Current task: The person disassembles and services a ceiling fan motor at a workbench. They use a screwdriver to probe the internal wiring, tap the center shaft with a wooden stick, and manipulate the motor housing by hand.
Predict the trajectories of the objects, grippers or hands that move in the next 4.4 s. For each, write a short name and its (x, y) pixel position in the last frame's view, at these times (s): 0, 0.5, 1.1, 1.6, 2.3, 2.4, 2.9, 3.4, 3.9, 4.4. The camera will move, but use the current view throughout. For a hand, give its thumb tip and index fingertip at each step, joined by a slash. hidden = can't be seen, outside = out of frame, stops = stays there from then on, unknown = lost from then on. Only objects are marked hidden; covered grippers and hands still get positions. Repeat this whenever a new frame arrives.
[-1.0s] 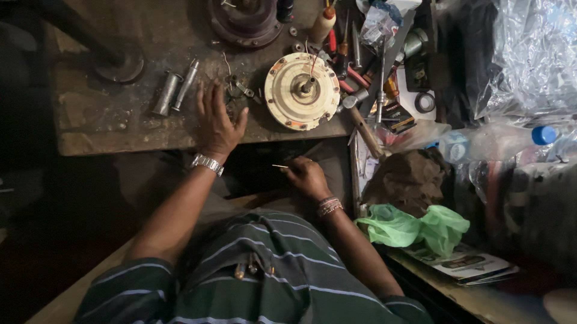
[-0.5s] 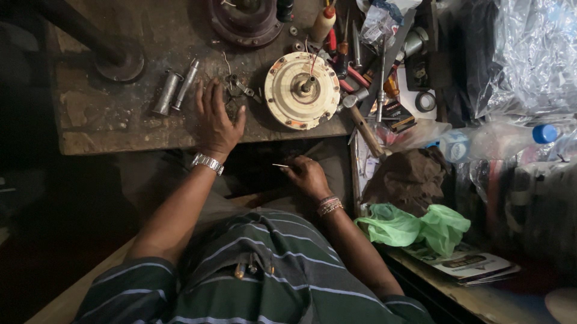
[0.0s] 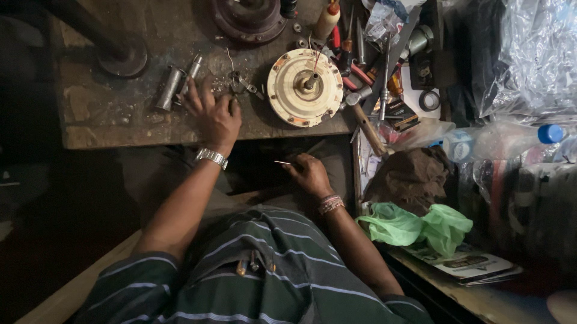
left hand: (237, 101)/(229, 104) (228, 102)/(224, 104) (216, 85)/(211, 91) (213, 91)/(209, 97) (224, 108)/(213, 97) (221, 109)/(212, 99) (219, 103)/(213, 99) (247, 94)/(253, 85) (259, 96)/(255, 77) (250, 98)/(245, 78)

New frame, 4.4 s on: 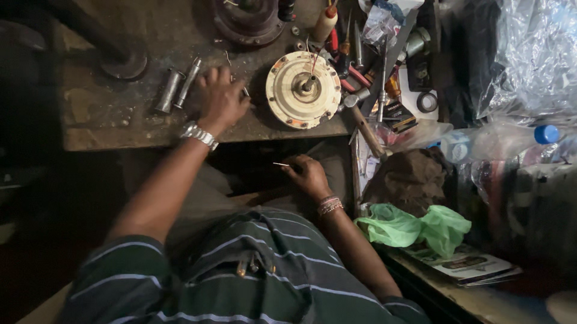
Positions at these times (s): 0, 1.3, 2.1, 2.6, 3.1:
small round metal bearing: (299, 46) hidden hidden hidden (253, 71)
left hand: (248, 102)/(243, 83) (302, 33)/(300, 35) (217, 62)/(216, 50) (220, 73)/(216, 54) (240, 63)/(249, 71)

